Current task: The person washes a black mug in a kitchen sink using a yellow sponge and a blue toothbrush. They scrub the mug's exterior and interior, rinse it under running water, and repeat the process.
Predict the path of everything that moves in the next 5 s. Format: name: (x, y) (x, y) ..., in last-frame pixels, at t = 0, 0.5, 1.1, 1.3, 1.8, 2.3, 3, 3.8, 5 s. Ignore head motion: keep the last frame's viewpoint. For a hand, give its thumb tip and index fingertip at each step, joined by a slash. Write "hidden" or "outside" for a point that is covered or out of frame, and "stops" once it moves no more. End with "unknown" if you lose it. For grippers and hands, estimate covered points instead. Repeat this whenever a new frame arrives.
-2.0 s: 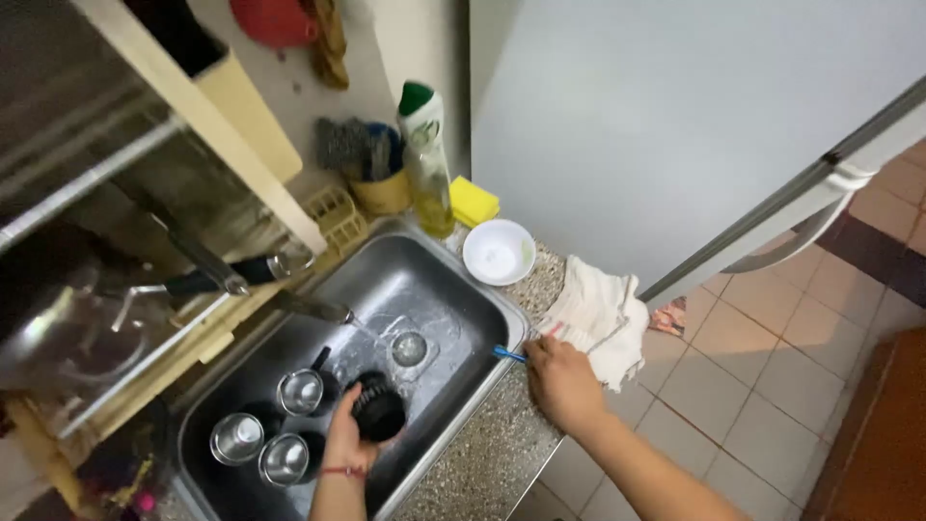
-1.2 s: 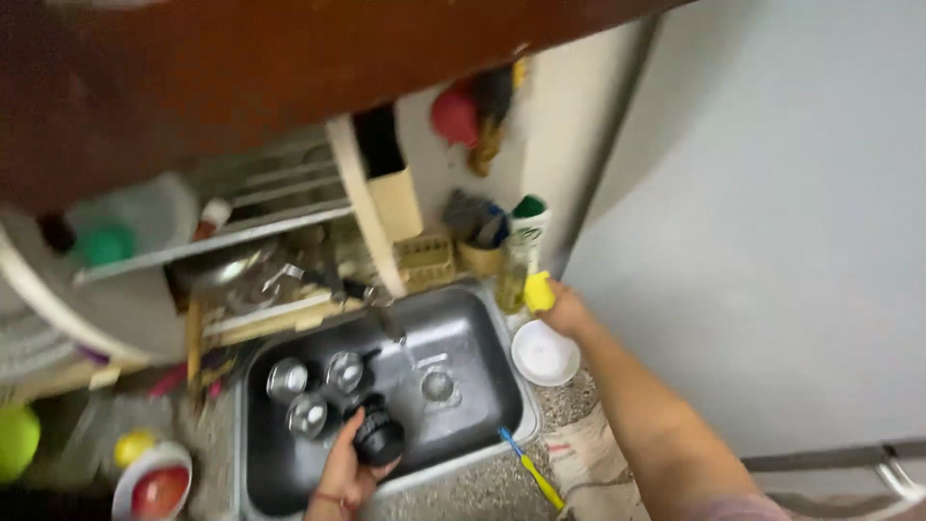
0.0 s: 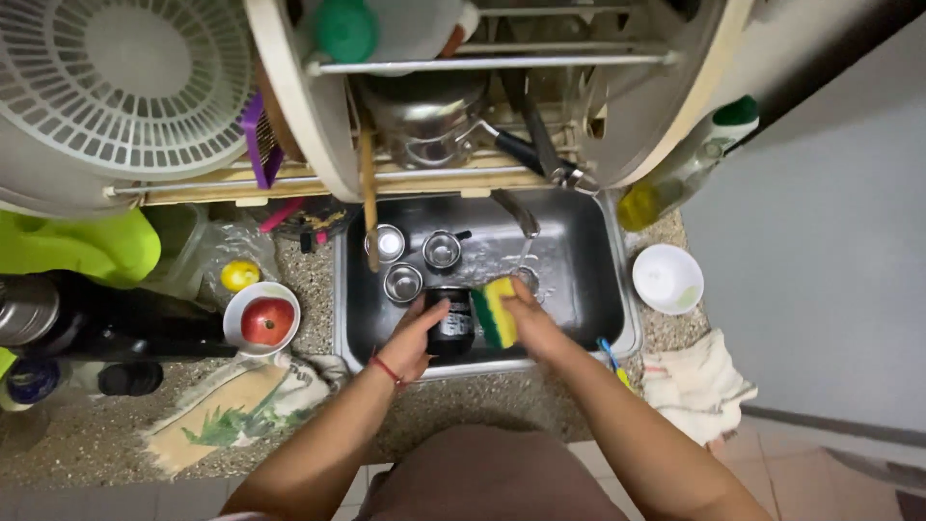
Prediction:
black mug with white lettering: (449, 320) (462, 311) (449, 309) (461, 311) (466, 283) (465, 296) (464, 261) (459, 285) (454, 301)
yellow and green sponge: (496, 311) (500, 273) (457, 311) (508, 281) (470, 303) (524, 291) (455, 302) (503, 273) (509, 265)
left hand: (455, 296)/(445, 284) (435, 278)/(447, 267) (451, 267)/(463, 262) (437, 270)/(468, 269) (458, 269)/(468, 276) (433, 262)/(456, 275) (446, 254)/(462, 254) (441, 258)/(475, 251) (430, 274)/(499, 250)
right hand: (505, 300)/(514, 281) (495, 272)/(503, 271) (461, 308)/(455, 270) (515, 292)/(521, 265) (462, 302)/(469, 292) (524, 289)/(520, 266) (465, 300)/(472, 279) (504, 271)/(503, 243) (503, 239)/(476, 250)

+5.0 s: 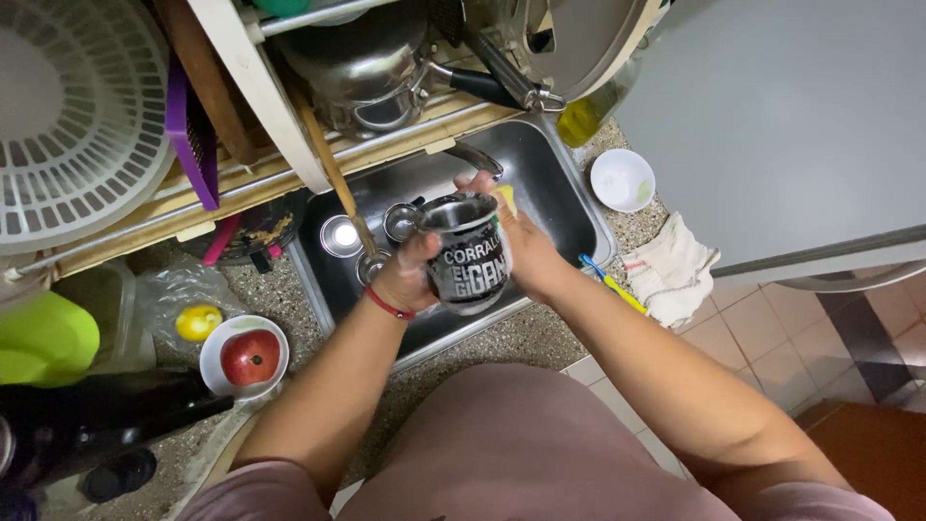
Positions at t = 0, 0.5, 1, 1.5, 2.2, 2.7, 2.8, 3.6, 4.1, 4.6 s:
black mug with white lettering: (467, 253) (458, 239) (463, 235) (466, 230) (469, 235) (457, 235) (462, 237) (477, 240) (479, 227) (498, 188)
yellow and green sponge: (503, 201) (503, 211) (513, 205) (514, 223) (534, 221) (506, 225) (506, 226) (502, 200) (515, 219) (554, 211)
left hand: (438, 234)/(491, 188) (439, 205)/(486, 190) (443, 205)/(490, 187) (462, 207)/(482, 183) (452, 203)/(468, 185) (436, 197)/(469, 174) (438, 207)/(473, 184) (449, 200)/(443, 188) (430, 196)/(441, 222) (510, 230)/(500, 216)
right hand: (493, 175)/(459, 200) (480, 181)/(475, 213) (509, 185)/(500, 216) (505, 187)/(498, 216) (526, 230)/(534, 166) (508, 221)/(495, 197) (501, 223)/(514, 199) (486, 209)/(492, 198) (505, 181)/(469, 218) (534, 211)/(581, 183)

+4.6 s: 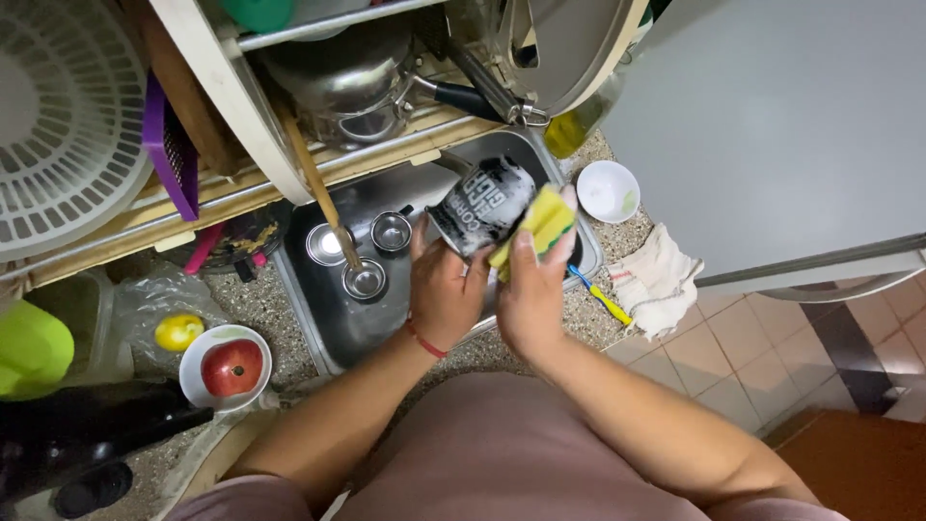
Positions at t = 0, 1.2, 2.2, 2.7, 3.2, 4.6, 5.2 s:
black mug with white lettering: (482, 205) (470, 222) (461, 225) (457, 226) (453, 227) (469, 211) (490, 227)
yellow and green sponge: (537, 229) (604, 273) (667, 270) (660, 273) (661, 275) (632, 265) (634, 269)
left hand: (494, 247)/(483, 233) (479, 230)/(472, 235) (472, 177)/(479, 188) (469, 250)/(463, 230) (439, 205)/(433, 214) (479, 225)/(467, 230) (478, 218)/(481, 223)
right hand: (516, 229)/(563, 200) (606, 261)/(588, 260) (675, 259)/(658, 255) (670, 262)/(654, 260) (669, 265)/(653, 260) (641, 255)/(627, 254) (645, 256)/(632, 255)

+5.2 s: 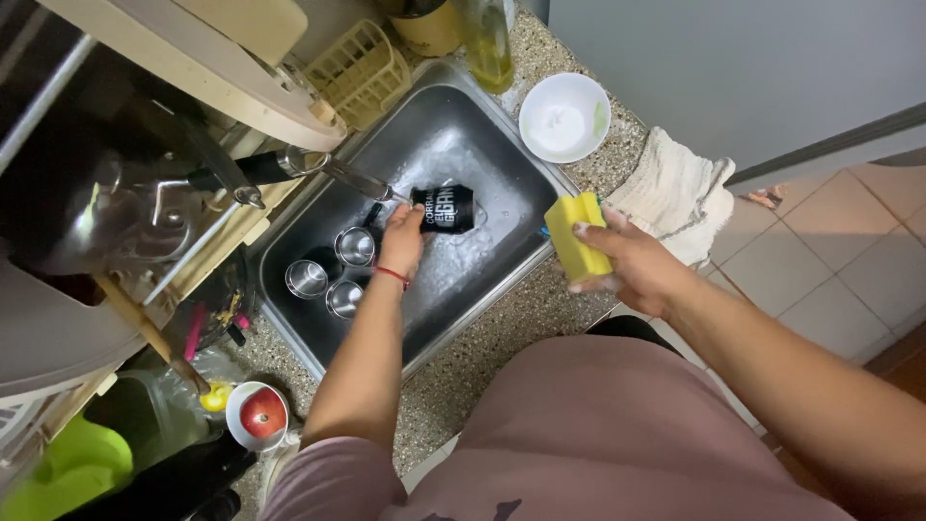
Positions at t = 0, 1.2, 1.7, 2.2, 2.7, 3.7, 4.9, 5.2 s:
black mug with white lettering: (441, 208) (439, 209) (410, 204) (427, 221) (452, 241) (405, 299) (245, 362) (243, 368)
yellow and green sponge: (577, 237) (590, 236) (599, 235) (595, 236) (596, 238) (561, 265) (480, 305) (515, 282)
left hand: (424, 204)/(430, 208) (425, 200)/(424, 208) (421, 220)/(412, 224) (415, 219)/(428, 226) (445, 241)/(462, 242) (391, 308)/(386, 293) (277, 376)/(262, 366) (286, 379)/(258, 370)
right hand: (572, 229)/(586, 209) (586, 229)/(587, 212) (596, 227)/(593, 213) (591, 228)/(590, 213) (596, 229)/(592, 214) (562, 255)/(555, 247) (473, 296)/(479, 281) (515, 271)/(517, 258)

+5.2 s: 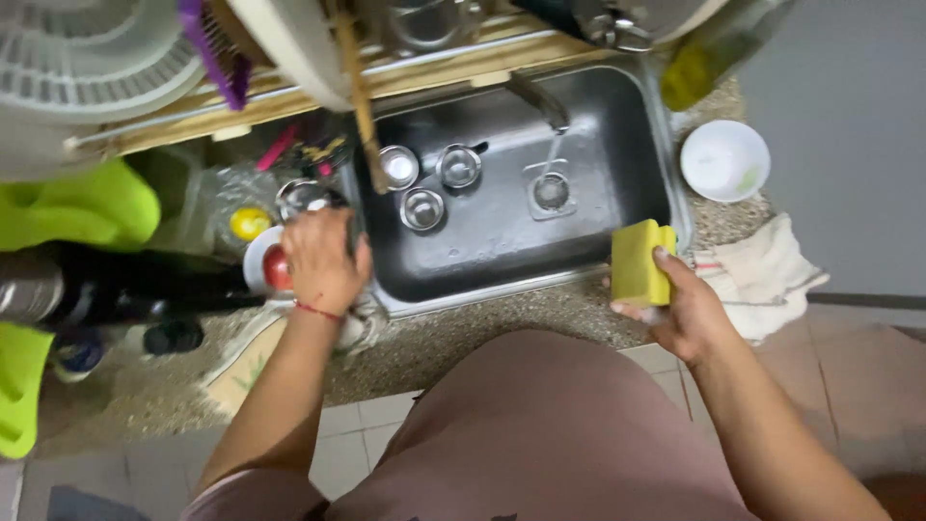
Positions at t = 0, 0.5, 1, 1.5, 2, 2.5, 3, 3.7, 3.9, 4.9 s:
yellow and green sponge: (641, 262) (758, 224) (734, 222) (733, 231) stops
blue and yellow toothbrush: (690, 252) (690, 252) (690, 252) (658, 265) (744, 172) (734, 183) (694, 202) (593, 241) (607, 230) (635, 227)
plain black mug with steel interior: (422, 210) (421, 208) (466, 236) (500, 232) (496, 237) (497, 230) (546, 212) (562, 196) (554, 198) (572, 226)
left hand: (361, 237)/(351, 210) (443, 228)/(434, 224) (469, 239)/(456, 250) (472, 218)/(475, 223) (468, 236)/(474, 240) (473, 229)/(480, 231) (515, 225)/(516, 223) (521, 214)/(529, 211) (513, 205)/(527, 205) (538, 216)/(521, 227)
right hand: (653, 251)/(641, 246) (736, 246)/(793, 202) (718, 251)/(753, 228) (660, 293)/(668, 276) (745, 196)/(749, 184) (745, 195)/(736, 194) (711, 236)/(695, 225) (600, 257)/(604, 239) (609, 250)/(614, 232) (637, 224)/(622, 207)

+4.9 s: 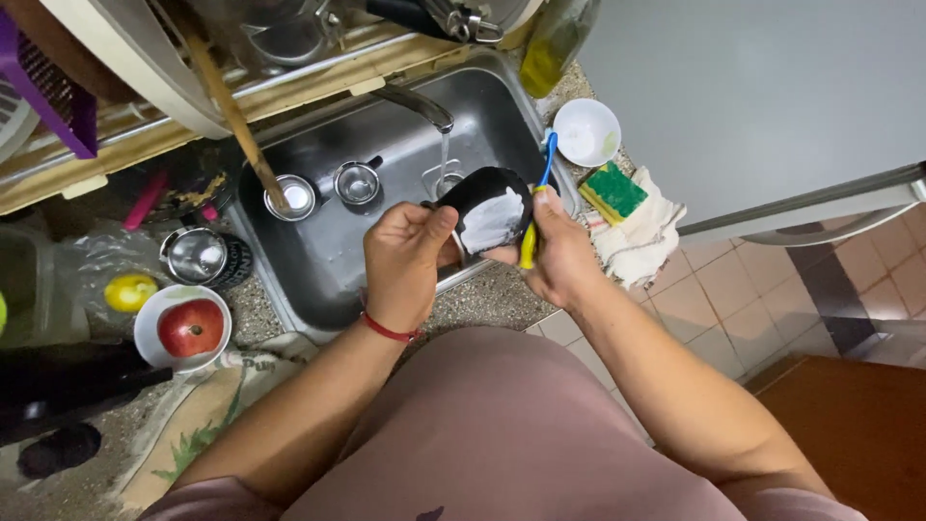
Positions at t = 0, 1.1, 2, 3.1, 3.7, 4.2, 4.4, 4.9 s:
blue and yellow toothbrush: (538, 198) (497, 246) (513, 235) (528, 221) (516, 248) (509, 236) (497, 245) (514, 225)
plain black mug with steel interior: (485, 213) (464, 219) (454, 224) (467, 217) (468, 216) (458, 214) stops
left hand: (453, 208)/(440, 223) (426, 235)/(479, 248) (421, 255)/(470, 247) (434, 250)/(480, 256) (438, 246)/(473, 240) (450, 253)/(467, 216) (447, 257)/(461, 215) (442, 256)/(469, 226)
right hand: (538, 197)/(522, 187) (510, 249)/(522, 262) (527, 241)/(542, 238) (531, 240)/(550, 236) (523, 253)/(540, 249) (514, 256)/(532, 258) (514, 248)/(531, 248) (513, 248)/(534, 254)

